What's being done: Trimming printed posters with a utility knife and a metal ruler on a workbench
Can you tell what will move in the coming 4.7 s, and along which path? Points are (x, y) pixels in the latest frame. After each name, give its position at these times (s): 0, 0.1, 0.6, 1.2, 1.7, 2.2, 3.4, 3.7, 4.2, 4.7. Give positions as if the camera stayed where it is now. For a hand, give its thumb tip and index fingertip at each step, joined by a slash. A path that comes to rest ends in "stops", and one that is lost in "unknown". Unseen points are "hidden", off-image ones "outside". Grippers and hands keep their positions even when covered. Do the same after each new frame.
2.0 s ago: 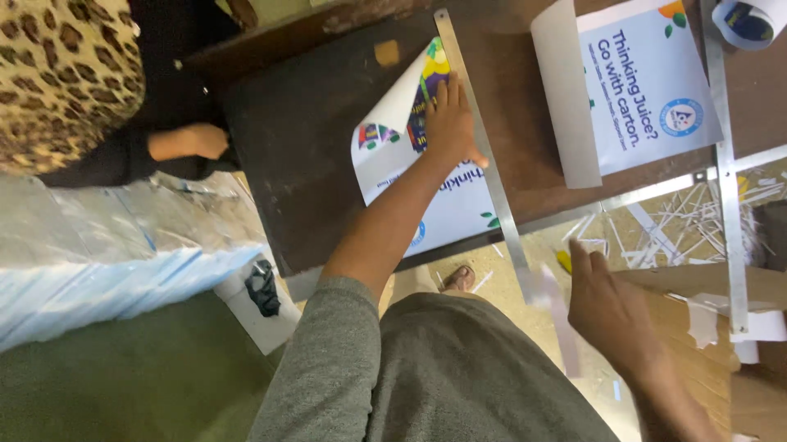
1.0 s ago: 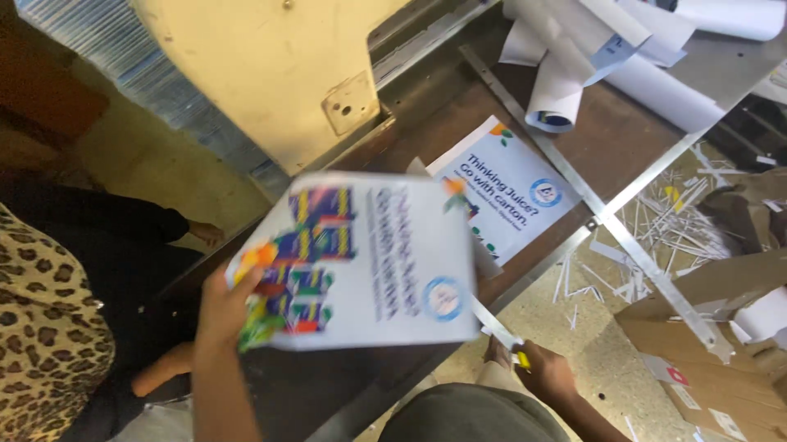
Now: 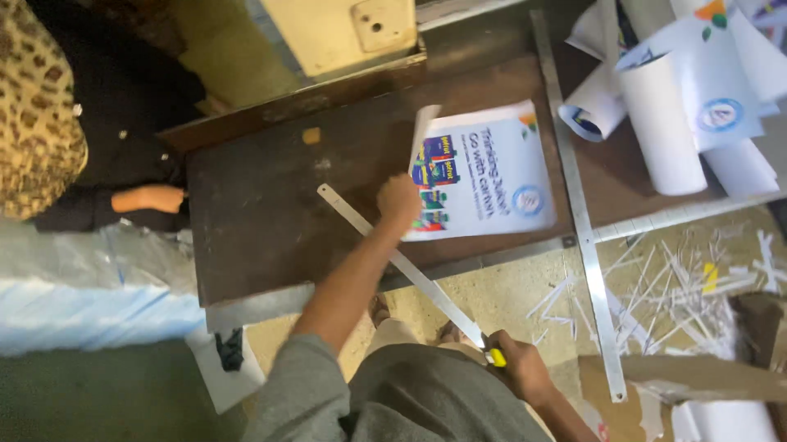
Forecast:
short metal ruler: (412, 273) (407, 276) (430, 265) (411, 215) (426, 230) (432, 231) (414, 194) stops
yellow utility knife: (496, 356) (504, 359) (503, 402) (457, 325) (483, 344) (492, 332) (447, 279) (454, 274) stops
juice poster: (480, 172) (454, 174) (377, 197) (374, 178) (366, 178) (378, 193) (370, 186) stops
left hand: (407, 189)/(411, 197) (394, 186)/(375, 162) (321, 142)/(323, 118) (383, 187)/(363, 144) (388, 247)/(381, 196) (388, 258)/(389, 244) (415, 176)/(402, 121) (418, 173)/(396, 117) stops
right hand: (486, 367)/(491, 349) (490, 368)/(494, 333) (492, 399)/(494, 364) (451, 319)/(457, 298) (471, 335)/(480, 315) (481, 328)/(488, 304) (434, 277)/(441, 292) (436, 268)/(434, 278) stops

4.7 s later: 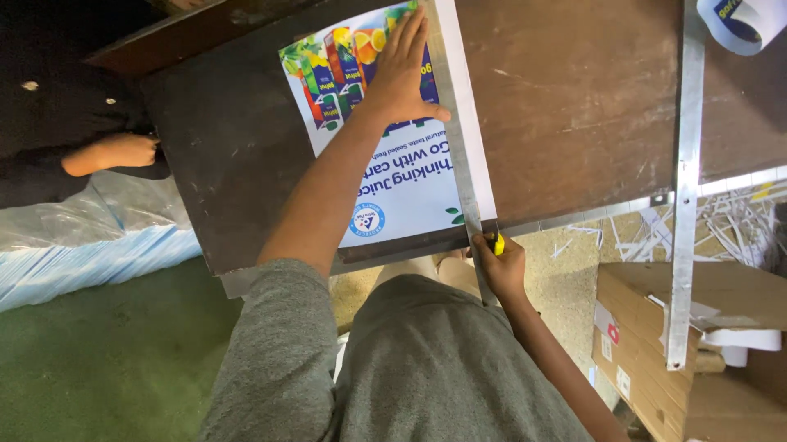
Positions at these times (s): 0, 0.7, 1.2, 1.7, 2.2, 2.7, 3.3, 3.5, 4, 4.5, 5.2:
short metal ruler: (457, 147) (457, 148) (459, 144) (455, 138) (456, 149) (456, 149) (456, 149) (456, 149) (456, 149) (456, 149) (555, 158)
yellow utility knife: (498, 244) (500, 244) (498, 244) (497, 241) (484, 32) (451, 7) (464, 100) (482, 201) (497, 214) (514, 259) (547, 269)
juice poster: (391, 125) (391, 125) (391, 125) (391, 125) (391, 125) (391, 125) (391, 125) (391, 125) (391, 125) (391, 125) (367, 135)
white paper offcut strip: hidden hidden hidden hidden hidden hidden (467, 93) (467, 93) (466, 113) hidden hidden
left hand: (451, 114)/(426, 19) (452, 116)/(426, 20) (451, 115)/(425, 18) (448, 118)/(424, 17) (450, 125)/(433, 59) (452, 111)/(434, 51) (440, 120)/(429, 52) (455, 145)/(434, 43) (455, 141)/(438, 46) (459, 150)/(434, 54) (285, 67)/(295, 72)
right hand: (478, 237)/(472, 250) (478, 237)/(473, 250) (478, 237)/(475, 252) (480, 238)/(487, 256) (461, 39)/(479, 63) (451, 22)/outside (467, 115)/(464, 88) (490, 217)/(481, 186) (505, 228)/(491, 192) (519, 282)/(522, 256) (540, 271)/(554, 266)

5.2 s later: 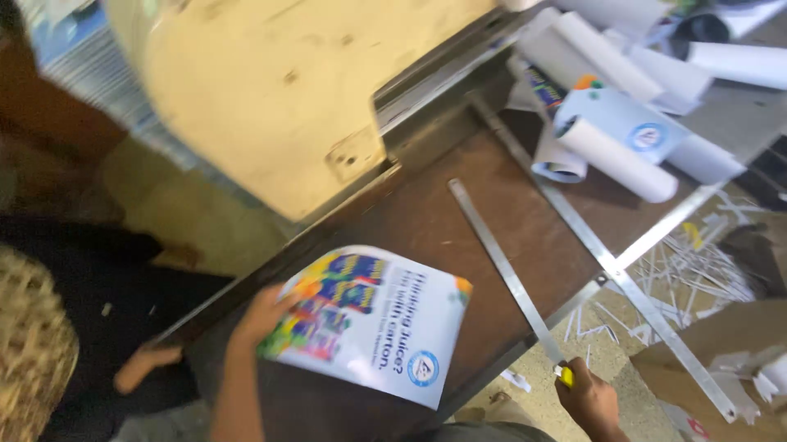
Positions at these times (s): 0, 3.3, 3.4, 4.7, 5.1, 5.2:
short metal ruler: (513, 282) (590, 259) (590, 259) (590, 259) (590, 259) (518, 187)
yellow utility knife: (566, 376) outside outside (610, 270) (650, 311) (633, 320)
juice poster: (369, 322) hidden hidden (622, 76) stops
rolled strip of juice posters: hidden outside outside (444, 342) (441, 327) (440, 329)
right hand: (562, 380)/(569, 370) outside outside (593, 276)/(603, 254) (624, 310)/(638, 287) (617, 313)/(628, 294)

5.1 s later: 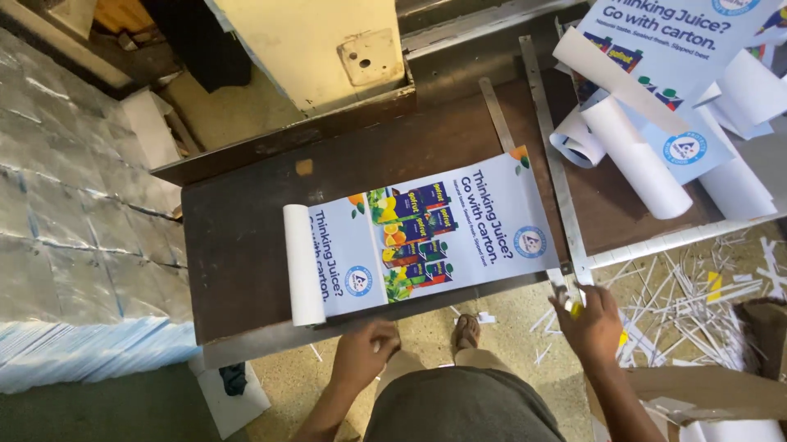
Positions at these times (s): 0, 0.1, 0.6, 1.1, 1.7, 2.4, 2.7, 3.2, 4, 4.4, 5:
short metal ruler: (510, 150) (512, 149) (614, 194) (427, 246) (394, 238) (390, 240) stops
yellow utility knife: (574, 309) (557, 314) (614, 328) (448, 371) (420, 324) (417, 312) stops
rolled strip of juice posters: (375, 246) (373, 247) (344, 245) (343, 245) (338, 240) stops
left hand: (392, 336)/(391, 322) (396, 322)/(389, 279) (395, 302)/(385, 244) (372, 236)/(369, 212) (387, 247)/(368, 193) stops
right hand: (551, 300)/(575, 285) (547, 302)/(566, 290) (607, 318)/(604, 303) (438, 354)/(449, 345) (405, 318)/(407, 321) (402, 306)/(401, 315) stops

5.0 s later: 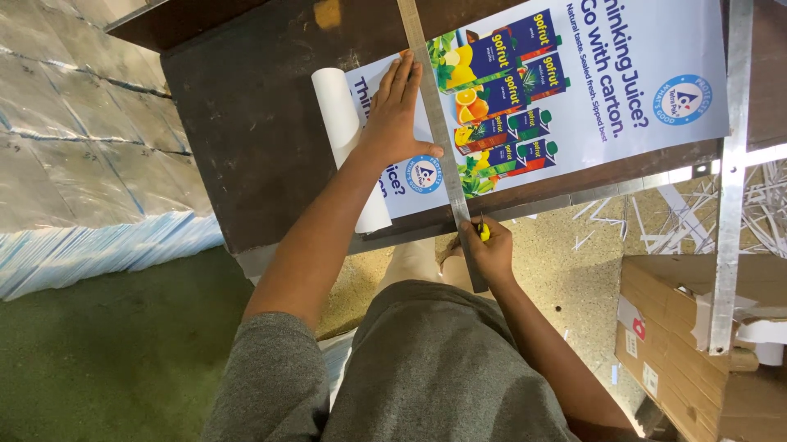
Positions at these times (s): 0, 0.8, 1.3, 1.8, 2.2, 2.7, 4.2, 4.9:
yellow utility knife: (483, 231) (484, 232) (483, 231) (483, 231) (482, 232) (485, 230) (445, 69) (491, 223)
right hand: (465, 222)/(465, 233) (464, 224)/(465, 235) (465, 223)/(464, 234) (462, 223)/(461, 231) (463, 224)/(461, 232) (471, 224)/(472, 232) (441, 91)/(452, 82) (491, 239)/(501, 221)

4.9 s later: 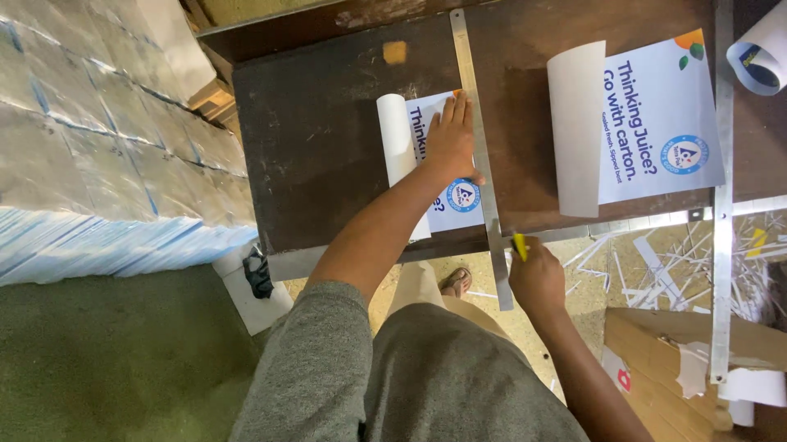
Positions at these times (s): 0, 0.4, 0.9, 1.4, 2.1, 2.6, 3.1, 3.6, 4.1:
yellow utility knife: (519, 246) (510, 252) (515, 250) (513, 249) (511, 248) (511, 250) (512, 249) (519, 167) (490, 99)
right hand: (519, 260)/(527, 245) (492, 255)/(507, 245) (493, 249)/(497, 245) (493, 247)/(495, 247) (491, 248)/(492, 247) (490, 248)/(492, 248) (490, 248)/(493, 246) (509, 179)/(524, 163) (490, 112)/(489, 92)

